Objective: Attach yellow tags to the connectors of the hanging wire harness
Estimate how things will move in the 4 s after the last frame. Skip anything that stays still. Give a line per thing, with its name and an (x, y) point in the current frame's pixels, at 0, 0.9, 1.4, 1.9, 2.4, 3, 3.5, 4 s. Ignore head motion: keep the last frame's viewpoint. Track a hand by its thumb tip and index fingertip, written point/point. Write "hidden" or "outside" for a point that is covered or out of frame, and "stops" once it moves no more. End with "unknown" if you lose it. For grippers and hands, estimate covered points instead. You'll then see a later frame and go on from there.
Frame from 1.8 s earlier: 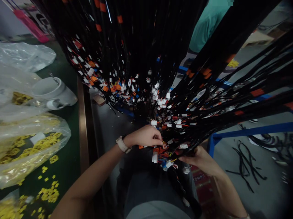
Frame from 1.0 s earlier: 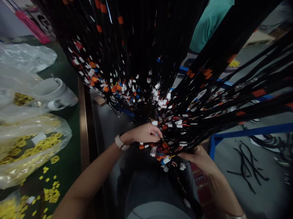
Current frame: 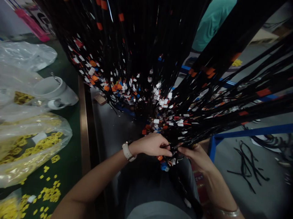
black wire harness end with orange, blue, white and red connectors: (168, 161) (171, 167) (169, 168) (187, 169) (169, 145) (176, 146) (162, 149) (163, 149)
left hand: (172, 154)/(166, 153) (178, 162)/(173, 166) (168, 144)/(172, 146) (171, 145)/(176, 135) (179, 148)/(183, 137) (175, 146)/(175, 144) (145, 137)/(151, 126) (43, 167)/(42, 173)
right hand: (178, 149)/(178, 145) (188, 153)/(180, 151) (183, 142)/(182, 143) (189, 140)/(191, 136) (179, 132)/(180, 126) (177, 135)/(177, 133) (177, 137)/(175, 135) (177, 139)/(172, 135)

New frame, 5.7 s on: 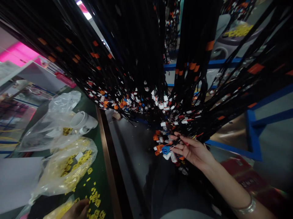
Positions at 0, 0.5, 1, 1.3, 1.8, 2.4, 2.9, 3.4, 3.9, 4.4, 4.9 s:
black wire harness end with orange, blue, white and red connectors: (168, 150) (169, 150) (180, 155) (178, 151) (171, 148) (181, 157) (177, 152) (174, 145) (170, 146) (173, 148) (173, 148)
small bunch of yellow plastic tags: hidden hidden (102, 170) (150, 152) (161, 154) hidden hidden (162, 151) (163, 147) (164, 143) (165, 140)
right hand: (180, 138)/(176, 134) (181, 137)/(176, 134) (179, 136)/(178, 134) (177, 134)/(176, 131) (176, 131)/(175, 130) (179, 132)/(182, 142) (181, 126)/(181, 134) (183, 119)/(182, 129) (178, 127)/(178, 133) (172, 144)/(184, 142) (173, 143)/(185, 142)

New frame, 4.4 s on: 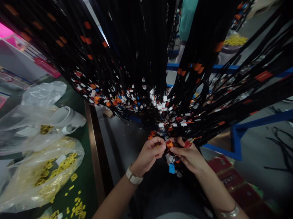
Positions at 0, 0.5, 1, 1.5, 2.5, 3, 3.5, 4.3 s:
small bunch of yellow plastic tags: (163, 148) (164, 144) (166, 145) (169, 146) (171, 149) stops
left hand: (167, 146)/(165, 146) (166, 144)/(165, 143) (166, 143)/(167, 142) (170, 146)/(170, 145) (172, 150)/(170, 148) (174, 152)/(172, 153) (172, 154)/(175, 152) (171, 152)/(170, 153)
right hand: (172, 149)/(183, 147) (172, 148)/(184, 147) (172, 147)/(183, 147) (173, 150)/(184, 149) (173, 153)/(185, 151) stops

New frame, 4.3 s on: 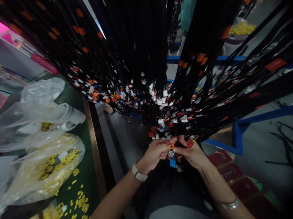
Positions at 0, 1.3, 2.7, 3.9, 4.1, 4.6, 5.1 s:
black wire harness end with orange, blue, white and red connectors: (173, 152) (177, 154) (178, 155) (178, 155) (178, 155) (179, 157) (180, 160)
small bunch of yellow plastic tags: (170, 146) hidden (177, 134) (182, 137) (182, 138) (183, 140) (184, 142)
left hand: (171, 148)/(170, 148) (167, 140)/(170, 136) (179, 135)/(177, 133) (182, 136)/(182, 136) (183, 138)/(179, 135) (185, 140)/(187, 129) (184, 143)/(188, 135)
right hand: (174, 150)/(185, 147) (186, 131)/(177, 130) (188, 132)/(188, 133) (187, 133)/(187, 137) (188, 133)/(184, 135) (188, 134)/(185, 136) (188, 135)/(187, 140)

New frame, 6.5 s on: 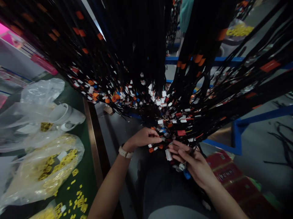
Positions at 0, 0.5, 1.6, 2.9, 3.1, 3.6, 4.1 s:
black wire harness end with orange, blue, white and red connectors: (182, 163) (180, 161) (170, 145) stops
small bunch of yellow plastic tags: hidden (154, 132) hidden (163, 137) (163, 137) (164, 138) (165, 140)
left hand: (162, 140)/(160, 142) (156, 135)/(159, 134) (157, 130)/(158, 130) (164, 137)/(163, 137) (164, 138)/(164, 138) (164, 139)/(163, 139) (166, 139)/(164, 133)
right hand: (179, 149)/(175, 141) (179, 162)/(177, 159) (167, 137)/(176, 141) (167, 140)/(176, 143) stops

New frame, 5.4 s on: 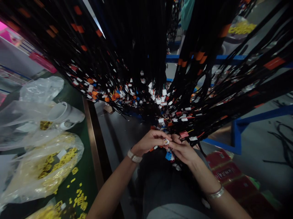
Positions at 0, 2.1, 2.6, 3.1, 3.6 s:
small yellow plastic tag: hidden hidden hidden (77, 170) (161, 144)
right hand: (169, 144)/(180, 145) (162, 154)/(160, 134) (163, 153)/(161, 134) (166, 148)/(162, 132) (169, 142)/(166, 129)

